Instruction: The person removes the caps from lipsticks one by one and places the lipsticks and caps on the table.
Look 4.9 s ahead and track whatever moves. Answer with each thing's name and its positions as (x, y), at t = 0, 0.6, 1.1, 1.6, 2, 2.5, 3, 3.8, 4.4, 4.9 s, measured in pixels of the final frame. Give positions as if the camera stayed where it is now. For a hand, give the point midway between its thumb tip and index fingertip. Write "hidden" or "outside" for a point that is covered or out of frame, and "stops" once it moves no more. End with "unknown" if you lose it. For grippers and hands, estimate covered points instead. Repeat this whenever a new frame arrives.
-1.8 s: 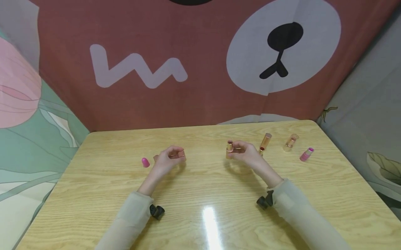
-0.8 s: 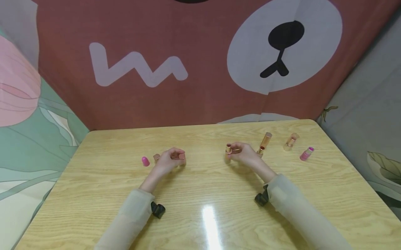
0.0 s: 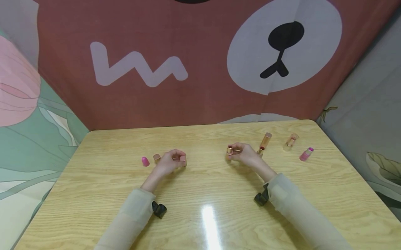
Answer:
rose gold lipstick with mauve tip: (264, 144) (264, 144) (264, 144) (264, 144) (264, 144) (264, 144) (264, 144) (264, 143) (263, 141) (252, 129)
rose gold square lipstick cap: (267, 137) (267, 137) (267, 137) (267, 137) (267, 137) (267, 137) (267, 137) (267, 136) (269, 133) (261, 121)
left hand: (188, 160) (187, 160) (187, 160) (187, 159) (187, 158) (186, 159) (186, 159) (187, 158) (187, 153) (192, 145)
right hand: (229, 153) (231, 153) (230, 154) (230, 153) (232, 150) (248, 135) (269, 127) (268, 135) (272, 129) (264, 117)

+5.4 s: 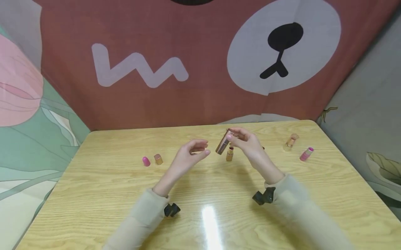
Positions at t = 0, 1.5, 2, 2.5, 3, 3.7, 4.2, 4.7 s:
rose gold lipstick with mauve tip: (221, 147) (211, 150) (211, 151) (204, 153) (192, 153) (181, 150) (164, 150) (148, 151)
rose gold square lipstick cap: (227, 136) (217, 141) (218, 142) (223, 138) (217, 143) (211, 148) (207, 153) (206, 155)
left hand: (211, 147) (214, 150) (215, 151) (207, 152) (195, 151) (183, 149) (166, 146) (149, 148)
right hand: (230, 133) (218, 139) (220, 140) (224, 136) (216, 140) (210, 147) (206, 150) (204, 158)

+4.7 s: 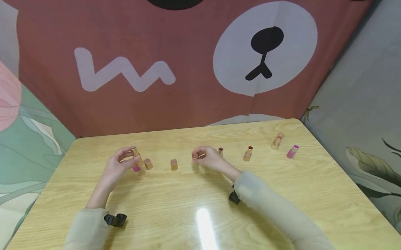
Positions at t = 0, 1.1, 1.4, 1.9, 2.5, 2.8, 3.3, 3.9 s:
rose gold lipstick with mauve tip: (137, 156) (121, 163) (122, 165) (124, 167) stops
left hand: (138, 153) (122, 160) (123, 162) (124, 163) stops
right hand: (194, 160) (197, 162) (197, 162) (197, 162) (197, 158) (197, 154) (202, 148) (222, 132)

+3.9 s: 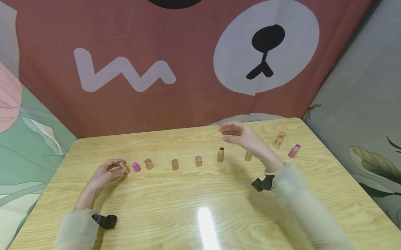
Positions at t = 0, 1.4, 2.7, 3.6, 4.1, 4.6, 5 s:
gold lipstick with pink-red tip: (279, 141) (279, 141) (276, 142) (249, 130) (229, 140) (215, 150) (208, 155)
clear pinkish lipstick cap: (282, 135) (282, 135) (279, 137) (256, 122) (234, 131) (220, 142) (212, 146)
left hand: (127, 165) (127, 165) (117, 150) (162, 144) (189, 147) (204, 153) (209, 157)
right hand: (223, 132) (284, 127) (281, 134) (260, 119) (238, 127) (224, 137) (215, 142)

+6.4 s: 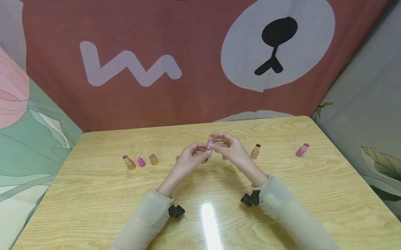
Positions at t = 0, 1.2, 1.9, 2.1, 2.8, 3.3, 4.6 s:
gold lipstick with pink-red tip: (207, 153) (207, 153) (208, 152) (207, 152) (192, 151) (181, 151) (151, 151)
clear pinkish lipstick cap: (210, 142) (210, 139) (214, 136) (215, 135) (223, 132) (233, 128) (260, 128)
left hand: (212, 149) (212, 148) (212, 149) (211, 150) (196, 149) (184, 149) (152, 146)
right hand: (212, 140) (212, 136) (215, 135) (218, 134) (227, 129) (238, 124) (261, 125)

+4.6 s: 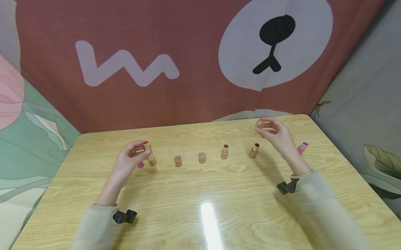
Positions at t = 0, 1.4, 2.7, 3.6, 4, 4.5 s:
gold lipstick with pink-red tip: (149, 151) (103, 155) (110, 165) (112, 168) stops
clear pinkish lipstick cap: (259, 127) (267, 129) (269, 133) (269, 142) (269, 146) (270, 146)
left hand: (150, 147) (102, 152) (111, 160) (114, 162) stops
right hand: (260, 124) (268, 125) (272, 129) (270, 140) (270, 143) (271, 144)

